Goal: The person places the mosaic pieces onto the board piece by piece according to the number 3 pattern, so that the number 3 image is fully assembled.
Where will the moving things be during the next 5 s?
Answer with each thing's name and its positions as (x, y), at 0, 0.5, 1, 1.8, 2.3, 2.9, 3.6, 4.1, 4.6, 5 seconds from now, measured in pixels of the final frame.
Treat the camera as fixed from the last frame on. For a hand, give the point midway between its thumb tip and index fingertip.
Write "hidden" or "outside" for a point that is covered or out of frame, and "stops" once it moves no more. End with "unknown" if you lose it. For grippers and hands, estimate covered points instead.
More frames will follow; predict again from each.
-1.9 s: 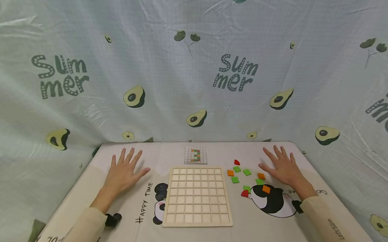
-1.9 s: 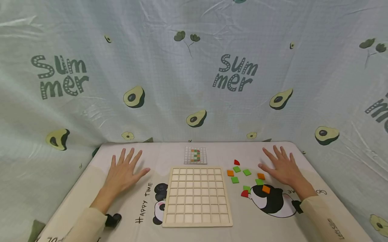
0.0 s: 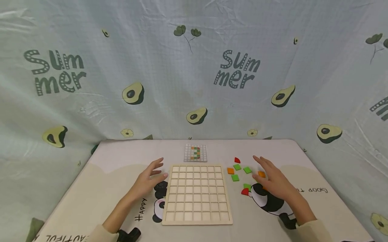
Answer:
left hand: (162, 165) (170, 178) (169, 184) stops
right hand: (251, 166) (249, 164) (249, 162) (258, 162) (259, 166) (262, 171) (264, 184) stops

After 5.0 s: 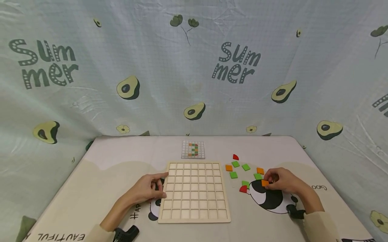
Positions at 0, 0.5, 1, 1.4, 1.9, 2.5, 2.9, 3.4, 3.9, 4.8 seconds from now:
orange square tile: (265, 184) (265, 181) (260, 174) (252, 172) (239, 170) (223, 165) (212, 165) (201, 163) (197, 163) (187, 168)
right hand: (262, 185) (262, 182) (256, 175) (249, 174) (236, 172) (220, 166) (208, 167) (198, 165) (194, 165) (184, 169)

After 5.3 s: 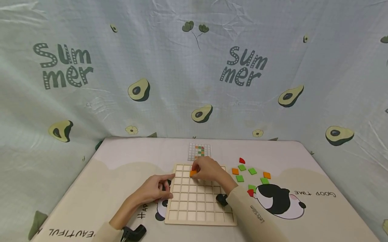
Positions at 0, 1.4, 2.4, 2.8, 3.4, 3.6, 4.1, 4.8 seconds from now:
right hand: (190, 175) (189, 175) (193, 171) (204, 169) (228, 169) (235, 169) (250, 169) (260, 180)

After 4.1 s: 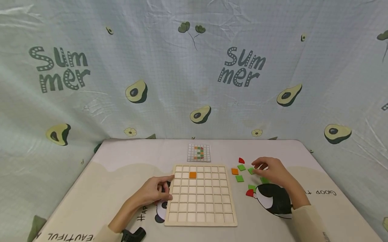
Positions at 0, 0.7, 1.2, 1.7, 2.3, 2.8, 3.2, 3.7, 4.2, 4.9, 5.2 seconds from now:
right hand: (249, 169) (260, 180) (260, 181) (260, 182) (260, 182) (260, 182) (260, 183) (260, 183) (260, 182) (259, 180) (257, 179)

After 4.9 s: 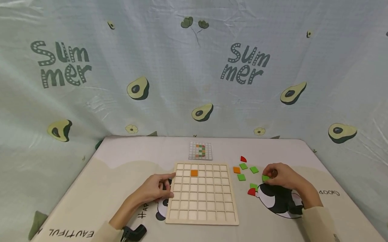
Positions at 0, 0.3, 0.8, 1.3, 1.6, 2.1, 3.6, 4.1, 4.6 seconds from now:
green square tile: (266, 178) (264, 177) (262, 175) (259, 172) (257, 172) (255, 170) (238, 166) (228, 168) (219, 168)
right hand: (261, 179) (259, 178) (257, 177) (254, 173) (252, 173) (250, 172) (234, 168) (223, 170) (215, 169)

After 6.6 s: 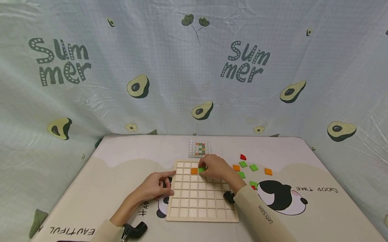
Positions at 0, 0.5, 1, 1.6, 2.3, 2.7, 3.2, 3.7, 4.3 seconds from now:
right hand: (197, 172) (197, 172) (199, 171) (214, 165) (235, 154) (238, 156) stops

